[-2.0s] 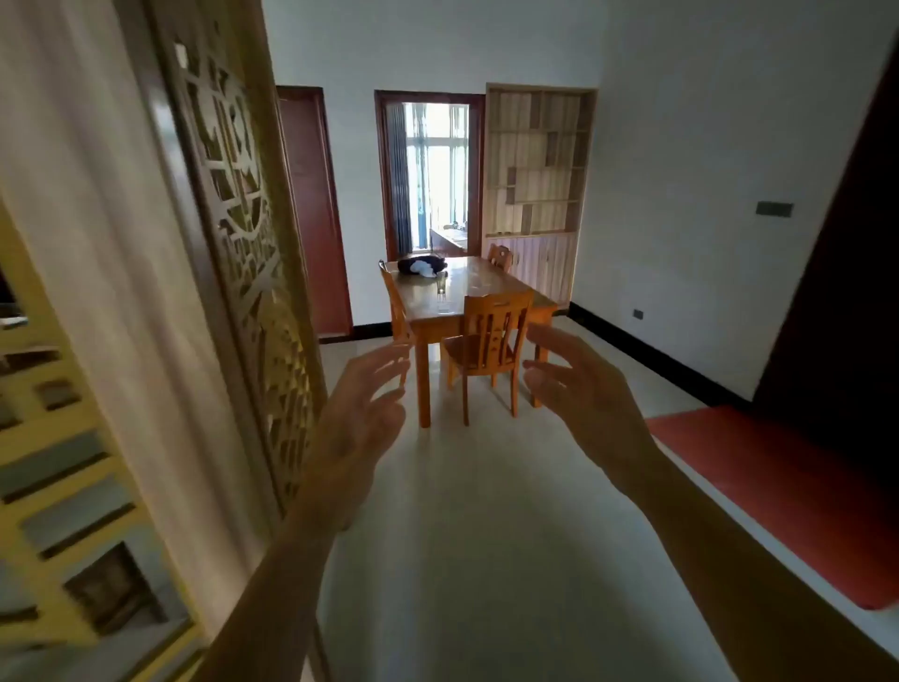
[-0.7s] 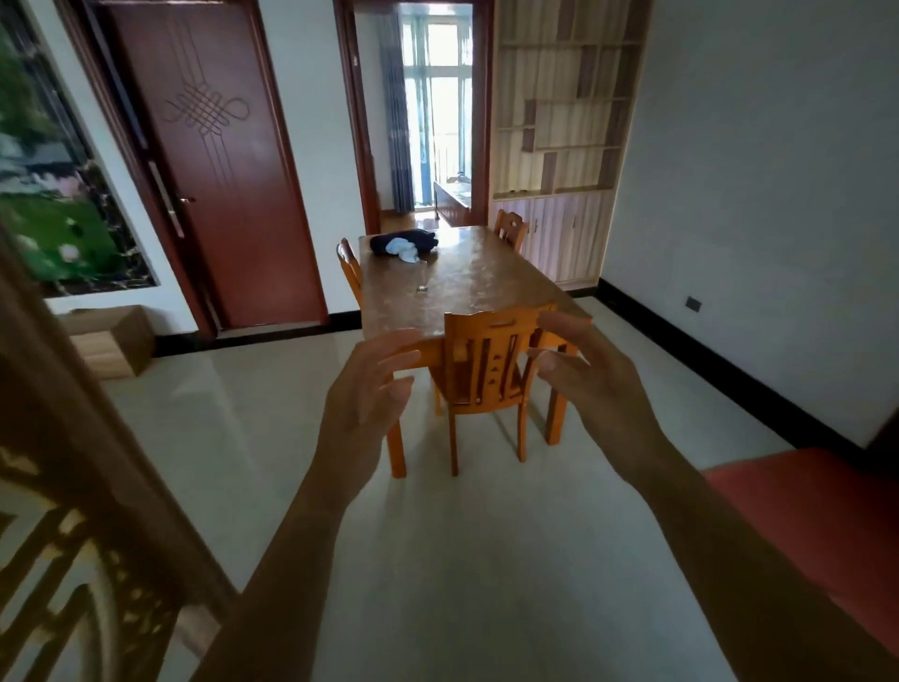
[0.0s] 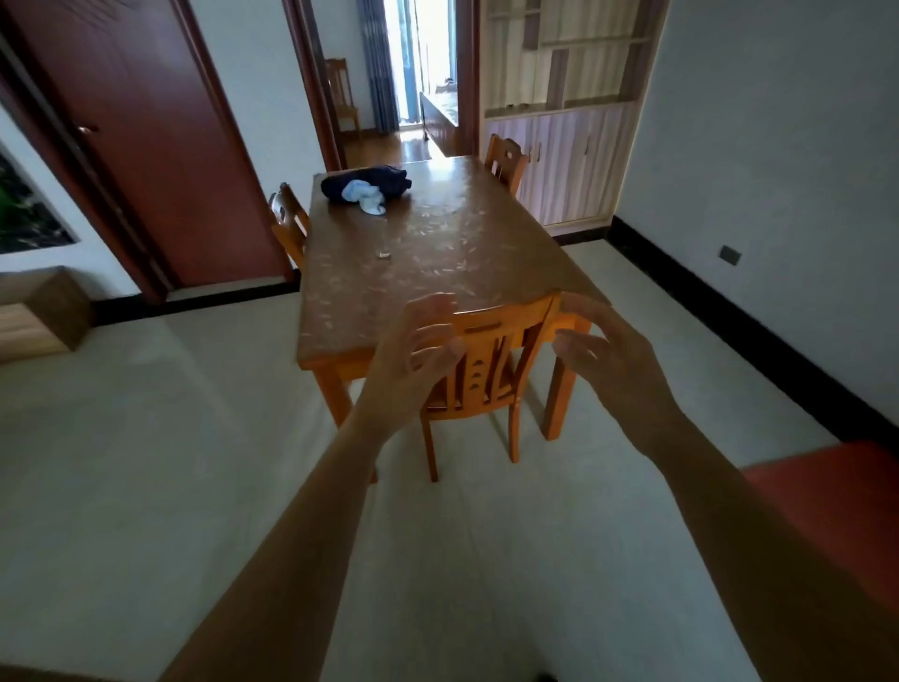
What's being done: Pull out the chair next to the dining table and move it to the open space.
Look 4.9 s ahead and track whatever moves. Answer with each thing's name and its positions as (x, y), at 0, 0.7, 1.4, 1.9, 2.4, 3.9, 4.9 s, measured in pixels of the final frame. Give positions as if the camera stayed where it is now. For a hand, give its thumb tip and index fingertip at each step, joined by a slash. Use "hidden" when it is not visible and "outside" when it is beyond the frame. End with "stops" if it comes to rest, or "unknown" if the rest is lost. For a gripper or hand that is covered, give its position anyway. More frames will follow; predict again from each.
wooden dining chair: (485, 373) (485, 373) (486, 379) (490, 395) (525, 461) (606, 645) (622, 668)
left hand: (464, 333)/(452, 300) (466, 317)/(465, 276) (471, 324)/(469, 324) (484, 316)/(483, 313) (538, 393)/(536, 389) outside outside
right hand: (554, 337)/(559, 295) (493, 295)/(493, 254) (493, 319)/(498, 321) (508, 310)/(512, 311) (569, 387)/(571, 386) outside outside

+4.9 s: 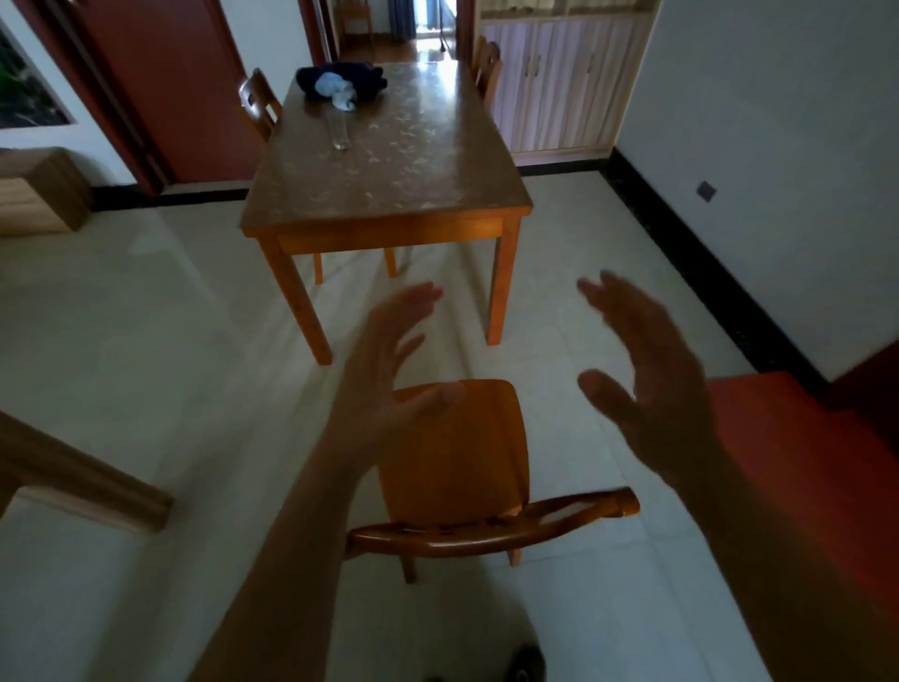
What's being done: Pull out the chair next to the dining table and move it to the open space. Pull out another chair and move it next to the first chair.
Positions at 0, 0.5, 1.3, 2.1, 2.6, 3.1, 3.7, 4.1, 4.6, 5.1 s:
wooden dining chair: (486, 73) (486, 73) (486, 73) (486, 73) (486, 73) (486, 73) (486, 73) (486, 73) (483, 67) (505, 46)
left hand: (470, 379)/(431, 286) (770, 296)/(738, 191) (862, 132)/(830, 79) (776, 9)/outside outside outside outside (508, 24)/(490, 16) (488, 60)/(486, 65) (493, 29)/(491, 33)
right hand: (580, 366)/(595, 282) outside outside (813, 2)/outside outside outside outside (511, 6)/outside (486, 52)/(486, 55) (492, 28)/(487, 26)

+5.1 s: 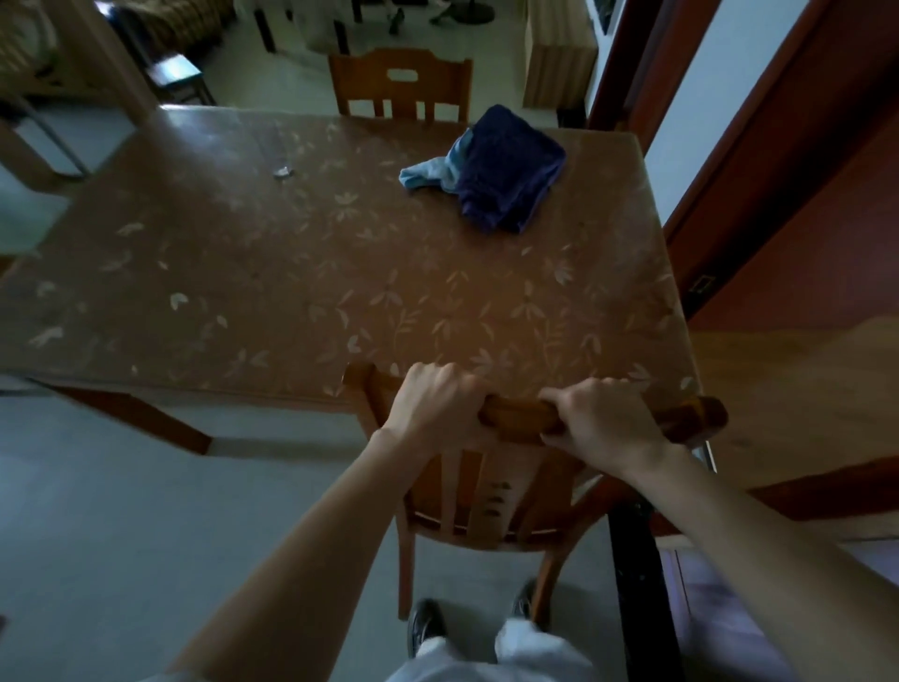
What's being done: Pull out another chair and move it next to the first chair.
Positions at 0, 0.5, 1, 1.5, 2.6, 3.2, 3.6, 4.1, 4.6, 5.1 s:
wooden dining chair: (494, 492) (397, 650) outside outside outside outside outside outside outside outside
left hand: (501, 425)/(473, 412) (262, 653)/(231, 661) outside outside outside outside outside outside outside outside
right hand: (543, 435)/(536, 411) (347, 608)/(351, 586) outside outside outside outside outside outside outside outside

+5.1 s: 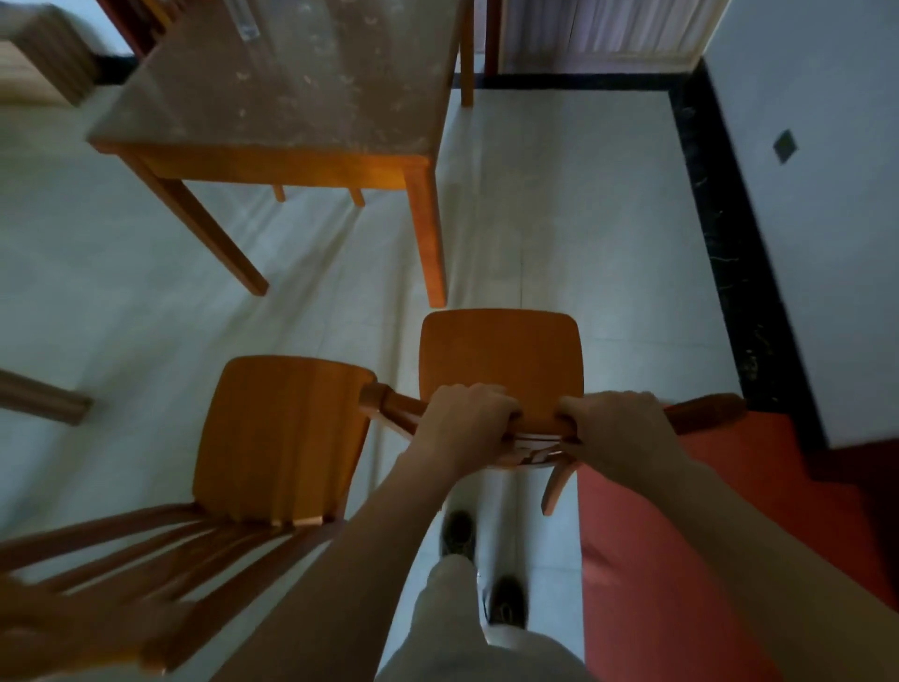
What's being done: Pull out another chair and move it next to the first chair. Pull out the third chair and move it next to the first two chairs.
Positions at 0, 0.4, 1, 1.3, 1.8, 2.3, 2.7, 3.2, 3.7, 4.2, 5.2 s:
wooden dining chair: (506, 408) (496, 456) (484, 463) (478, 471) (451, 493) (446, 496) (429, 478) (429, 478) (429, 478) hidden hidden
left hand: (519, 424)/(512, 420) (487, 554)/(490, 547) (409, 632)/(440, 546) (384, 584)/(422, 560) (331, 647)/(370, 621) (312, 657)/(347, 627) outside/(113, 614) outside unknown
right hand: (558, 438)/(570, 424) (537, 580)/(538, 569) (523, 611)/(505, 538) (502, 626)/(492, 593) outside/(444, 650) outside/(421, 668) outside/(377, 617) outside outside outside outside

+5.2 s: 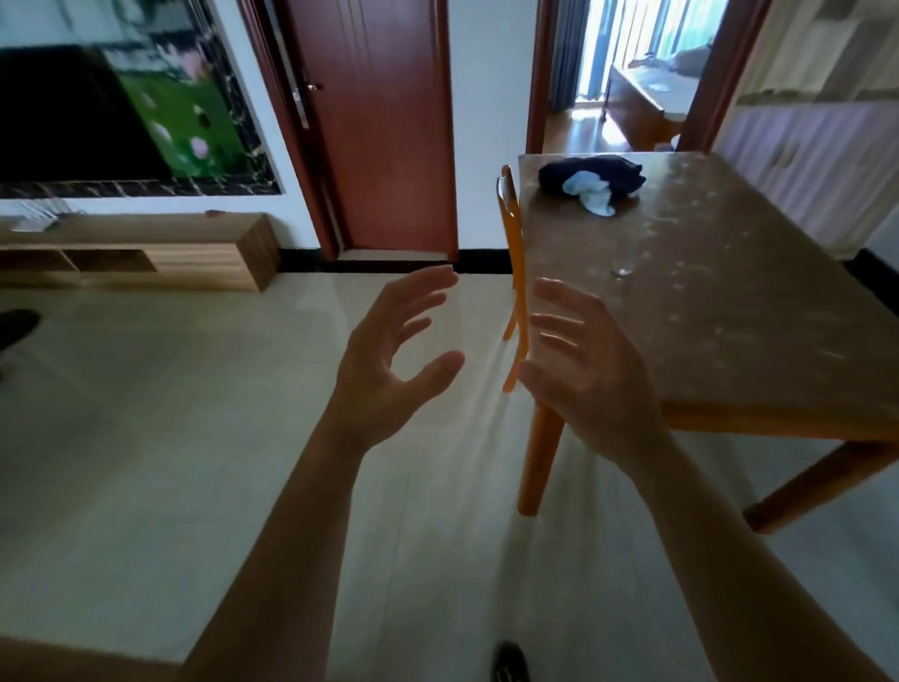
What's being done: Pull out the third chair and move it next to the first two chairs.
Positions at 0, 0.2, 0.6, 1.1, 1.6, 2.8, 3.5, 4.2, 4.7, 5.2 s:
wooden dining chair: (514, 260) (514, 260) (514, 260) (514, 260) (514, 260) (515, 240) (479, 213) (384, 227) (334, 282) (355, 341)
left hand: (466, 344)/(441, 271) (444, 245)/(423, 201) (381, 167)/(375, 149) (405, 122)/(407, 112) (454, 100)/(461, 92) (502, 201)/(504, 204) (497, 160)/(499, 152) (383, 163)/(390, 168) (325, 219)/(330, 221) (342, 278)/(348, 283)
right hand: (512, 360)/(538, 285) (477, 257)/(496, 205) (424, 177)/(434, 150) (430, 111)/(447, 114) (478, 119)/(493, 107) (503, 200)/(503, 203) (496, 164)/(499, 154) (379, 160)/(376, 161) (309, 212)/(300, 212) (324, 270)/(317, 267)

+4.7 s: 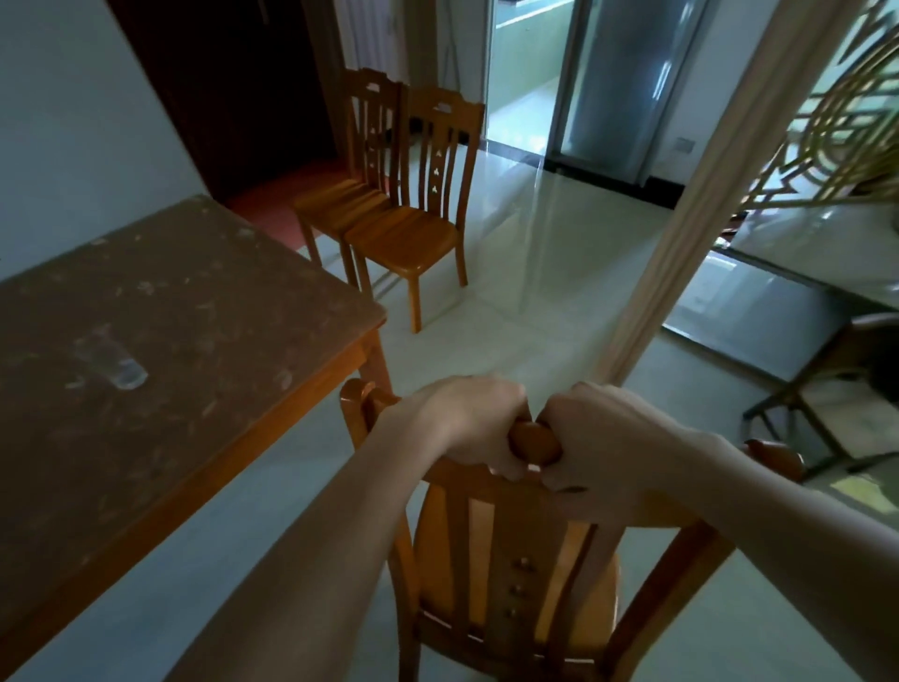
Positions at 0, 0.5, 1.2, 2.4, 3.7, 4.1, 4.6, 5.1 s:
wooden dining chair: (517, 570) (520, 452) (487, 337) (474, 274) (454, 299) (472, 302) (499, 287) (504, 283)
left hand: (519, 470)/(510, 457) (529, 314)/(525, 306) (496, 196)/(497, 189) (460, 140)/(452, 127) (454, 161)/(455, 149) (485, 171)/(487, 167) (529, 158)/(536, 145) (560, 156)/(566, 157)
right hand: (552, 476)/(573, 464) (551, 313)/(560, 305) (511, 194)/(514, 190) (465, 143)/(462, 132) (450, 165)/(444, 163) (483, 167)/(475, 166) (525, 161)/(518, 157) (562, 152)/(553, 154)

